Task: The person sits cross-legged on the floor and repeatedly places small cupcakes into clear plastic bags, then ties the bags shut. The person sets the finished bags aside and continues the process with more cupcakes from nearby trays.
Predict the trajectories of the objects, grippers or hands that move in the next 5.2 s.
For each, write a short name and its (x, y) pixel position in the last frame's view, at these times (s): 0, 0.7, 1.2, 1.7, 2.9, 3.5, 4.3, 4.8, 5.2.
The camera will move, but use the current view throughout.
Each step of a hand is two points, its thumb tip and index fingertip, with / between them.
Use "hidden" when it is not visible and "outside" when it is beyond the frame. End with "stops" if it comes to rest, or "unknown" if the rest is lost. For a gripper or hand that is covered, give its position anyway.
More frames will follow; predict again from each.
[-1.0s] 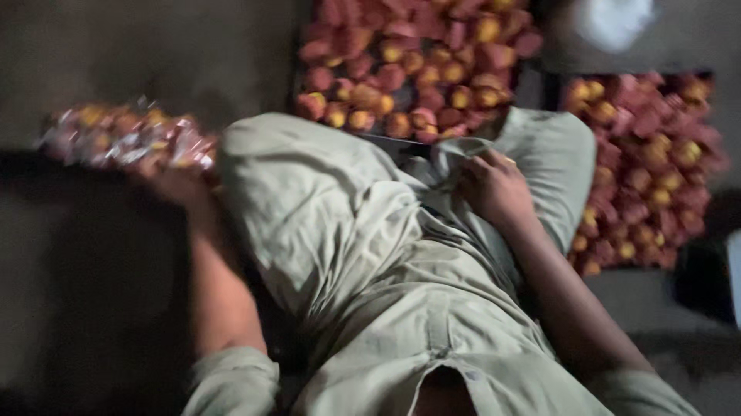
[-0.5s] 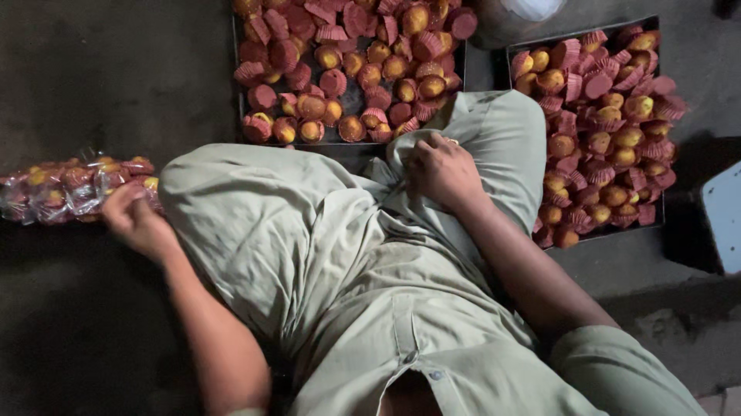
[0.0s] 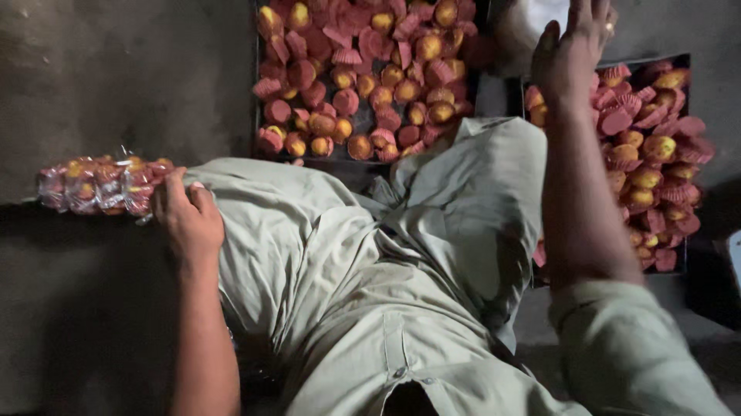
clear plastic bag: hidden (487, 34) (272, 121) (296, 141) (351, 120) (397, 181) (303, 77) (283, 74) (255, 67)
small clear plastic piece: hidden hidden (356, 140) hidden (360, 181) stops
cupcake in red paper liner: (322, 147) (322, 147) (322, 147) (322, 147) (322, 147) (322, 147) (322, 147) (308, 149) (297, 150)
left hand: (197, 184)/(185, 167) (249, 178)/(242, 156) (260, 136)/(250, 122) (270, 121)/(278, 131) (323, 129)/(318, 125) (378, 199)/(379, 187) (293, 97)/(277, 78) (310, 99)/(297, 72) (290, 80)/(282, 72)
right hand: (553, 36)/outside (500, 85)/(507, 87) (387, 188)/(378, 175) (353, 207)/(349, 196) (387, 165)/(392, 160) (400, 154)/(407, 142) (372, 135)/(372, 119) (330, 143)/(314, 124) (305, 159)/(299, 136)

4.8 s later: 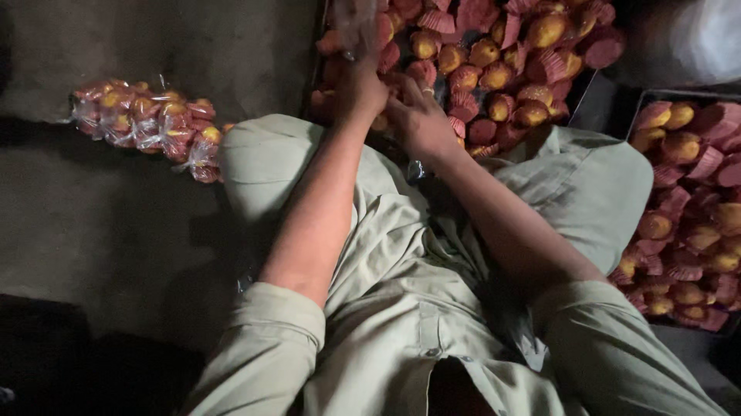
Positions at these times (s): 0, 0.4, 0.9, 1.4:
clear plastic bag: (357, 29) (328, 17) (301, 62) (442, 77)
cupcake in red paper liner: (364, 126) (352, 125) (336, 125) (438, 135)
left hand: (381, 65)/(374, 28) (365, 40)/(357, 28) (332, 108)/(335, 89) (432, 118)/(442, 116)
right hand: (393, 123)/(381, 99) (362, 138)/(361, 110) (384, 128)/(382, 105) (432, 173)/(446, 115)

